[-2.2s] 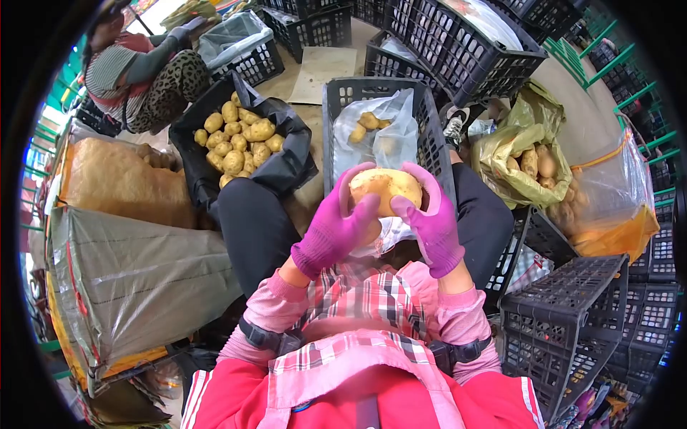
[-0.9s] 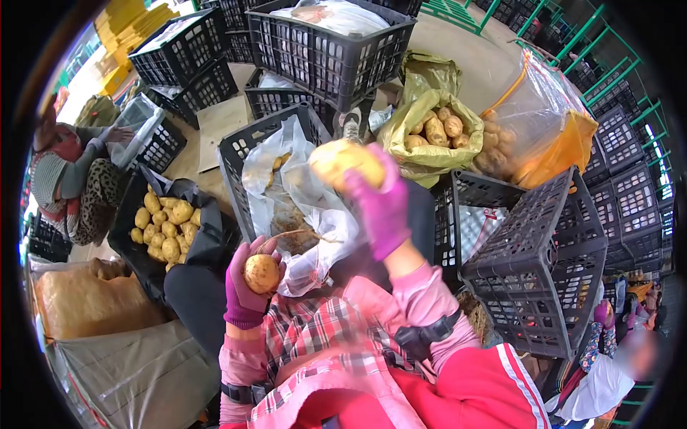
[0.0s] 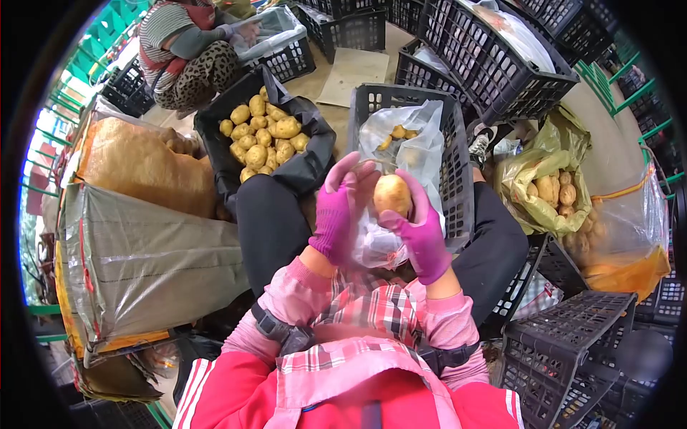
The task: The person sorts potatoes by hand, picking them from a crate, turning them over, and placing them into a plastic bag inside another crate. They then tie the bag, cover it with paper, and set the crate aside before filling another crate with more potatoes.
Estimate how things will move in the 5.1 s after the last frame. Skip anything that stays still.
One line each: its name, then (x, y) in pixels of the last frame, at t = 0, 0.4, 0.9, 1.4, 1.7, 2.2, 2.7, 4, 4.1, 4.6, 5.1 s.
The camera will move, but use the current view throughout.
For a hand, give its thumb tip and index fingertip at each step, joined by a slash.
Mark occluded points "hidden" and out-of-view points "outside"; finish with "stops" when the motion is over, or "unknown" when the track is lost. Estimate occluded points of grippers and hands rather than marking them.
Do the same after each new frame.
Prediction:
small round potato: (392, 195) (415, 200) (399, 194) (387, 202) (353, 176) (291, 137) hidden hidden hidden hidden hidden
large speckled yellow potato: hidden hidden hidden hidden hidden hidden hidden (382, 171) (381, 175) (380, 185) (385, 192)
left hand: (351, 173)/(356, 157) (386, 205)/(389, 210) (386, 196)/(395, 177) (392, 220)/(393, 181) (335, 171)/(359, 169) (285, 146)/(314, 147) (363, 151)/(372, 156) (354, 161)/(364, 154) (350, 168)/(352, 152) (370, 181)/(350, 149) (363, 164)/(365, 153)
right hand: (384, 213)/(399, 176) (452, 208)/(420, 176) (407, 209)/(415, 176) (402, 200)/(403, 184) (412, 188)/(412, 178) (372, 197)/(365, 186) (372, 196)/(374, 192) (361, 179)/(391, 138) (356, 178)/(394, 139) (382, 194)/(402, 162) (392, 202)/(403, 172)

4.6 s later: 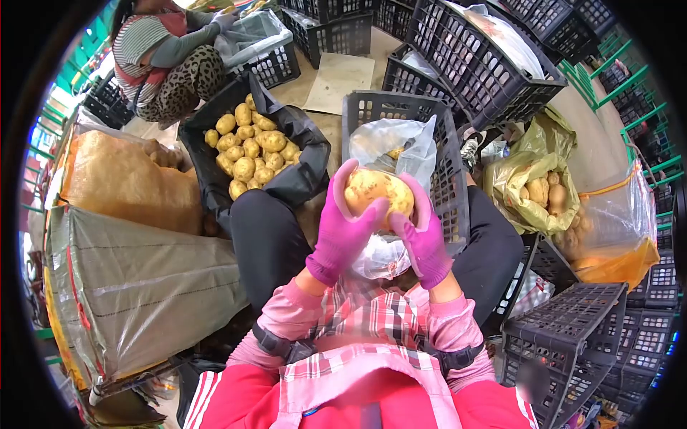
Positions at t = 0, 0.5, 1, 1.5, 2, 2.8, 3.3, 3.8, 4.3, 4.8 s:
large speckled yellow potato: (379, 196) (385, 203) (390, 186) (385, 204) (386, 217) (285, 160) stops
left hand: (381, 199)/(357, 164) (374, 182)/(374, 169) (381, 207)/(373, 164) (401, 232)/(384, 175) (389, 239)/(364, 190) (345, 146)/(345, 134) (356, 147)/(356, 135) (361, 153)/(359, 141) (358, 147)/(358, 138) (358, 172)/(358, 166)
right hand: (396, 213)/(409, 176) (405, 219)/(410, 186) (421, 208)/(407, 184) (396, 177)/(388, 172) (372, 182)/(365, 182) (389, 179)/(390, 174) (388, 155)/(392, 149) (387, 161)/(393, 156) (371, 184)/(379, 177) (397, 177)/(385, 173)

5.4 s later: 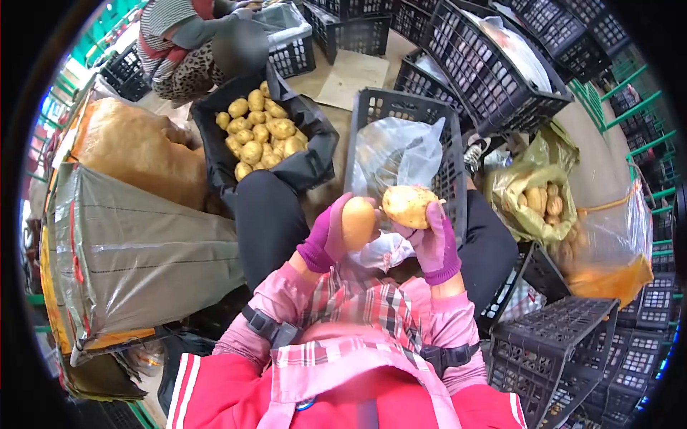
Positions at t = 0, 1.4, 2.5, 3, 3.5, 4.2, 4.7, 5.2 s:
oval yellow potato: (410, 206) (406, 201) (399, 216) (260, 150) hidden hidden hidden hidden
smooth oval tan potato: (357, 222) (378, 250) (384, 265) (285, 177) (323, 189) (374, 189) (381, 189) (347, 172)
left hand: (346, 196)/(371, 200) (396, 206)/(401, 188) (398, 246)/(392, 195) (259, 155)/(255, 156) (301, 175)/(309, 165) (373, 192)/(365, 164) (354, 169)/(368, 164) (321, 154)/(327, 146)
right hand: (436, 202)/(417, 188) (443, 196)/(429, 176) (422, 189)/(407, 188) (412, 194)/(401, 193) (361, 196)/(365, 174) (391, 188)/(386, 177) (371, 212)/(400, 164) (359, 205)/(369, 175)

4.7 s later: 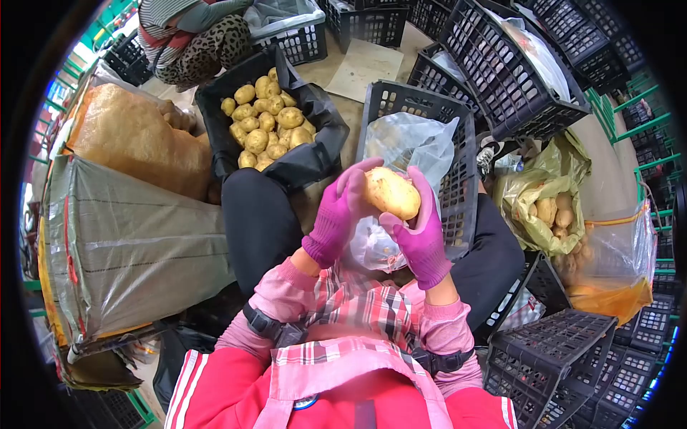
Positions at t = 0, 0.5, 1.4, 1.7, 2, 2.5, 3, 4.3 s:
smooth oval tan potato: (392, 193) (356, 172) (266, 166) (266, 166) (266, 166) (266, 166) (266, 166) hidden
large lumpy lobed potato: hidden hidden hidden hidden hidden hidden (392, 164) (432, 233)
left hand: (365, 173)/(380, 166) (330, 151)/(336, 142) (330, 108)/(320, 116) (342, 127)/(318, 119) (343, 127)/(319, 119) (344, 128)/(319, 120) (344, 126)/(321, 116) (364, 210)/(369, 197)
right hand: (380, 219)/(414, 169) (367, 209)/(379, 176) (394, 166)/(399, 161) (381, 148)/(384, 143) (380, 146)/(383, 143) (377, 142)/(380, 138) (393, 138)/(392, 139) (452, 228)/(457, 201)

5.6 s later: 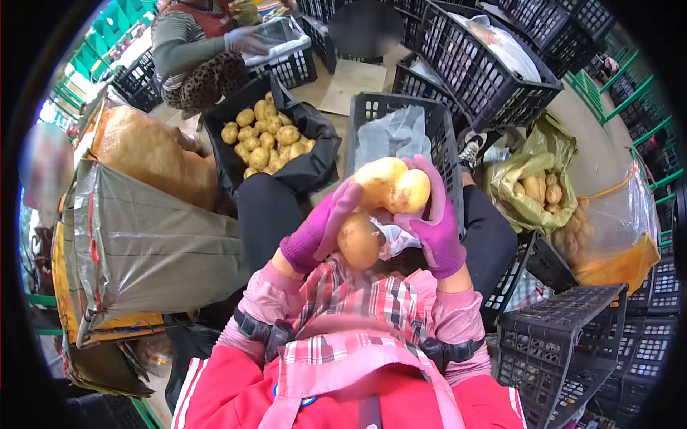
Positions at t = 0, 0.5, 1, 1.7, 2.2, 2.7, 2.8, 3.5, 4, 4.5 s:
medium oval potato: (359, 240) (359, 240) (358, 196) (376, 166) (375, 163) (306, 148) (287, 140) hidden hidden hidden
small pale yellow potato: hidden hidden hidden hidden hidden hidden hidden hidden (379, 132) (303, 124)
left hand: (353, 185)/(379, 188) (355, 191)/(375, 190) (335, 174)/(360, 176) (345, 152)/(365, 146) (370, 178)/(364, 147) (304, 143)/(304, 139) (287, 136)/(281, 131) (324, 128)/(318, 117) (341, 129)/(341, 121) (317, 130)/(298, 111)
right hand: (398, 217)/(417, 162) (422, 208)/(416, 175) unknown

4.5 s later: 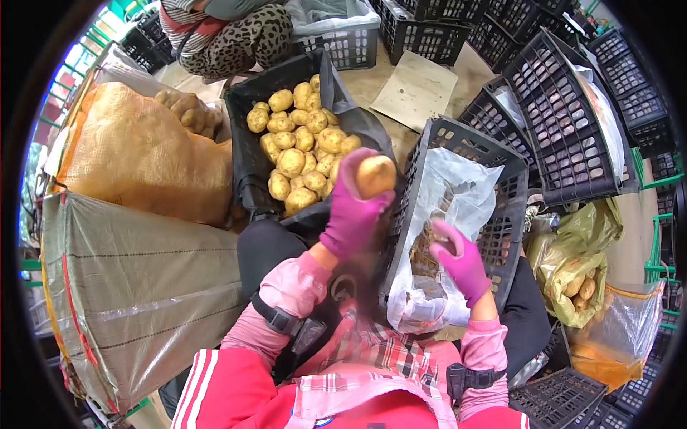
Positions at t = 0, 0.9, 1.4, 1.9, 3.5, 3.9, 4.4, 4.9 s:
translucent white plastic bag: (442, 231) (454, 208) (411, 209) (430, 233) (465, 221) (478, 224) (447, 236) (451, 269)
left hand: (393, 192)/(371, 152) (456, 261)/(455, 246) (408, 196)/(404, 195) (439, 236)/(445, 213) (464, 310)/(469, 284) (469, 349)/(475, 319) (436, 330)/(456, 313) (451, 357)/(459, 333)
right hand: (433, 252)/(437, 226) (476, 237)/(472, 226) (472, 184)/(485, 186) (432, 288)/(436, 281) (471, 303)/(470, 281) (513, 312)/(523, 288) (448, 351)/(490, 312) (445, 361)/(470, 337)

